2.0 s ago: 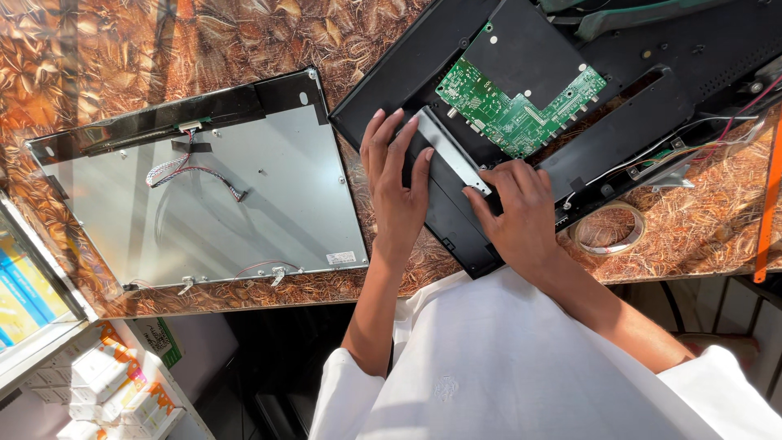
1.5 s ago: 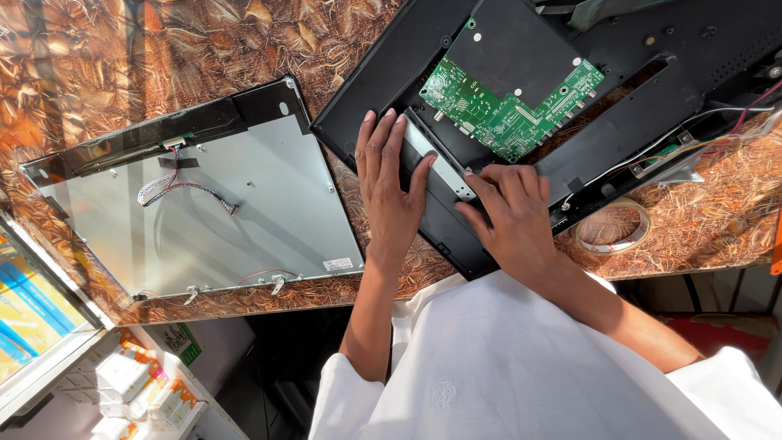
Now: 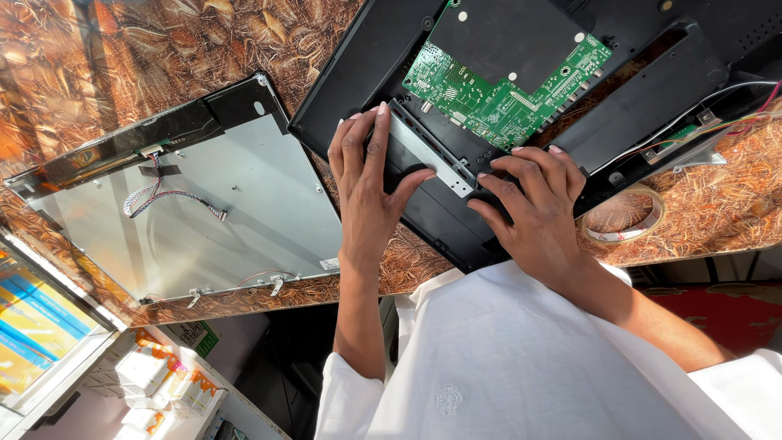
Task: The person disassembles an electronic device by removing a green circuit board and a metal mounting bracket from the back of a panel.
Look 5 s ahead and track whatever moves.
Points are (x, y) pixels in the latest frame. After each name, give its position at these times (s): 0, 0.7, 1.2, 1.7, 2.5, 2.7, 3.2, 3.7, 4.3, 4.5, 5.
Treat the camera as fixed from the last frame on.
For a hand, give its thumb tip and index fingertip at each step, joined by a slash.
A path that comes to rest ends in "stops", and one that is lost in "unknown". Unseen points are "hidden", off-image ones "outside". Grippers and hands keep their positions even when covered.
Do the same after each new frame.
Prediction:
green circuit board: (507, 66) (507, 66) (507, 66) (507, 66) (507, 66) (507, 66) (507, 66) (507, 66) (507, 66) (484, 89) (492, 95)
left hand: (437, 169)/(386, 107) (441, 170)/(390, 115) (444, 172)/(392, 117) (455, 178)/(430, 123) (449, 171)/(414, 121) (450, 176)/(409, 126) (424, 161)/(393, 134) stops
right hand: (474, 193)/(480, 166) (468, 181)/(473, 166) (497, 194)/(497, 187) (497, 191)/(494, 184) (480, 196)/(471, 172) (479, 197)/(472, 171) (477, 195)/(472, 170) (461, 193)/(458, 156) (519, 74)/(560, 15) (527, 70)/(557, 55) (551, 77)/(539, 44)

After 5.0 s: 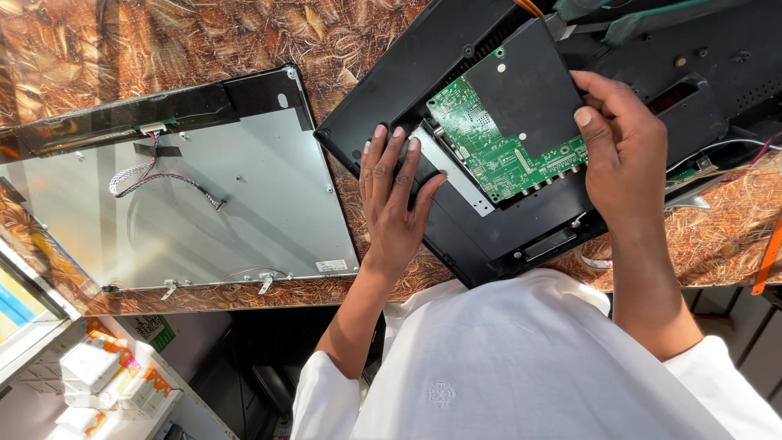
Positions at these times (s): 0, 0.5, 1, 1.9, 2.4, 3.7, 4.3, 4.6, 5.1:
short silver metal bracket: (452, 169) (453, 167) (455, 172) (453, 172) (450, 175) (446, 183) (440, 176) (443, 186) (439, 193)
green circuit board: (518, 116) (519, 116) (509, 116) (507, 120) (507, 117) (509, 119) (504, 114) (501, 141) (497, 147)
green-handled snips: (635, 15) (635, 15) (635, 15) (635, 15) (635, 15) (635, 15) (635, 15) (650, 16) outside
left hand: (442, 175)/(418, 144) (442, 174)/(418, 143) (443, 175)/(419, 145) (448, 179)/(419, 145) (472, 199)/(415, 145) (411, 207)/(408, 183) (495, 235)/(489, 189) (491, 244)/(488, 196) (486, 247)/(490, 211)
right hand: (582, 108)/(572, 76) (585, 110)/(573, 76) (574, 105)/(561, 74) (534, 112)/(557, 89) (534, 111)/(557, 85) (521, 125)/(554, 81) (530, 117)/(559, 81) (605, 52)/outside outside

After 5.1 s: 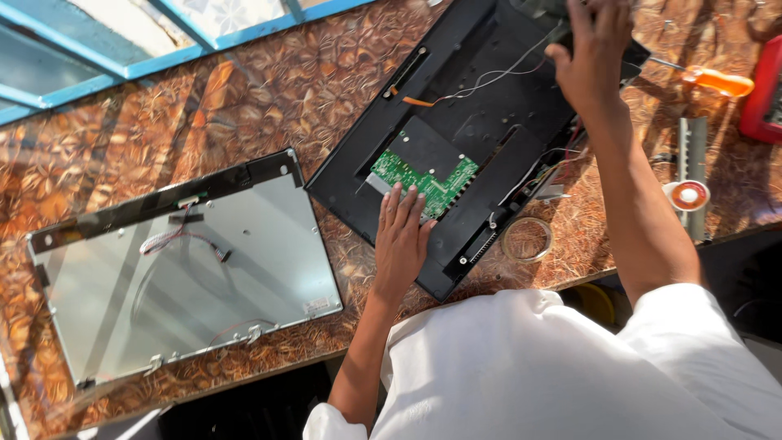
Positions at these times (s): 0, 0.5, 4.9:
short silver metal bracket: (393, 197) (397, 196) (347, 230)
black plastic TV back cover: (477, 122) (477, 122) (640, 60)
left hand: (431, 225)/(427, 197) (439, 223)/(430, 197) (708, 219)/(720, 180)

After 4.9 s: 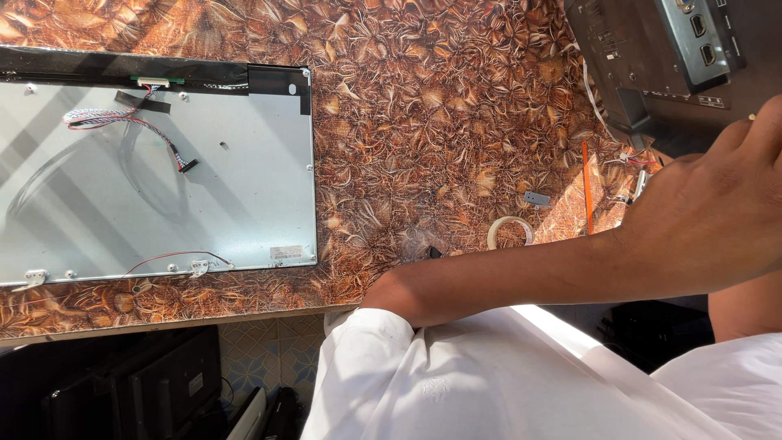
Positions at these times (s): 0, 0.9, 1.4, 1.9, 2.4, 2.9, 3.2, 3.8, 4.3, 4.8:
green circuit board: hidden hidden hidden (476, 98) (422, 124) (418, 122) (419, 119) (418, 119) (427, 125) (427, 125)
black plastic TV back cover: (690, 79) (685, 83) (679, 86) (506, 98) (495, 103) (495, 108) stops
left hand: (760, 204)/outside (749, 202)/(775, 161) outside/(754, 75) (491, 252)/(414, 177) (385, 225)/(342, 187) (381, 170)/(359, 141) (397, 164)/(376, 130) (400, 162)/(386, 131) (401, 162)/(391, 130) (401, 173)/(391, 141)

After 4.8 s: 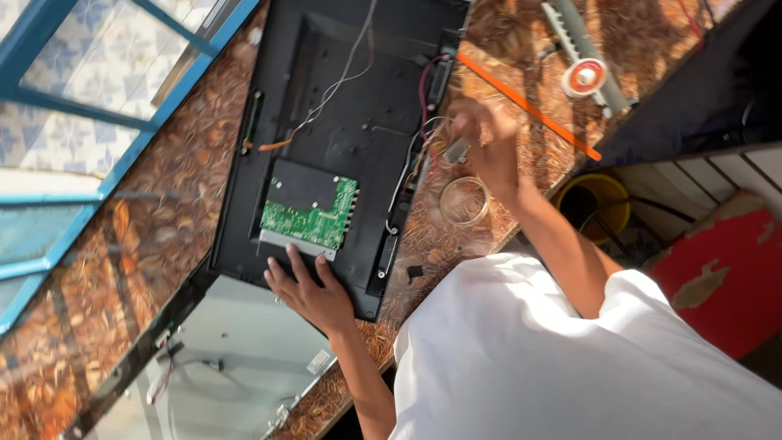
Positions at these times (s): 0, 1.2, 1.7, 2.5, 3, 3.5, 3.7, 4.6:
long perforated metal bracket: (584, 55) hidden (451, 83) (378, 100) (364, 143) (350, 135) (353, 131) (339, 162)
left hand: (322, 258)/(291, 248) (311, 271)/(290, 262) (291, 276)/(286, 263) (293, 199)/(284, 181) (302, 173)/(305, 167) (293, 164)/(291, 159) (288, 164)/(287, 160) (293, 156)/(290, 144)

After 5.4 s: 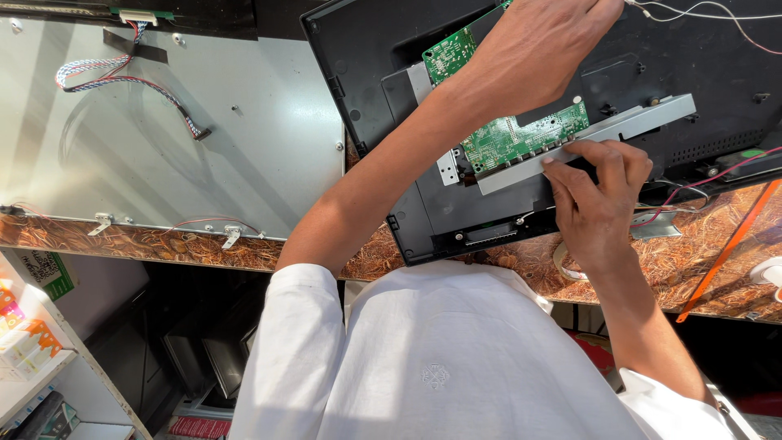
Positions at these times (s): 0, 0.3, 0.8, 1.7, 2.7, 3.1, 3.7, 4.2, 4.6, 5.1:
long perforated metal bracket: (586, 143) (586, 145) (581, 147) (569, 151) stops
left hand: (579, 24)/(620, 0) (577, 28)/(615, 2) (565, 26)/(601, 12) (567, 19)/(601, 6) (562, 17)/(592, 11) (564, 18)/(592, 16) (562, 18)/(584, 23) (563, 17)/(587, 25) (579, 23)/(607, 8) (579, 21)/(606, 10)
right hand: (547, 165)/(545, 162) (550, 172)/(547, 171) (640, 138)/(643, 99) (633, 142)/(635, 119) (625, 144)/(619, 128) (625, 148)/(620, 130) (628, 145)/(621, 125) (623, 151)/(612, 132) (624, 152)/(612, 135) (627, 148)/(616, 127)

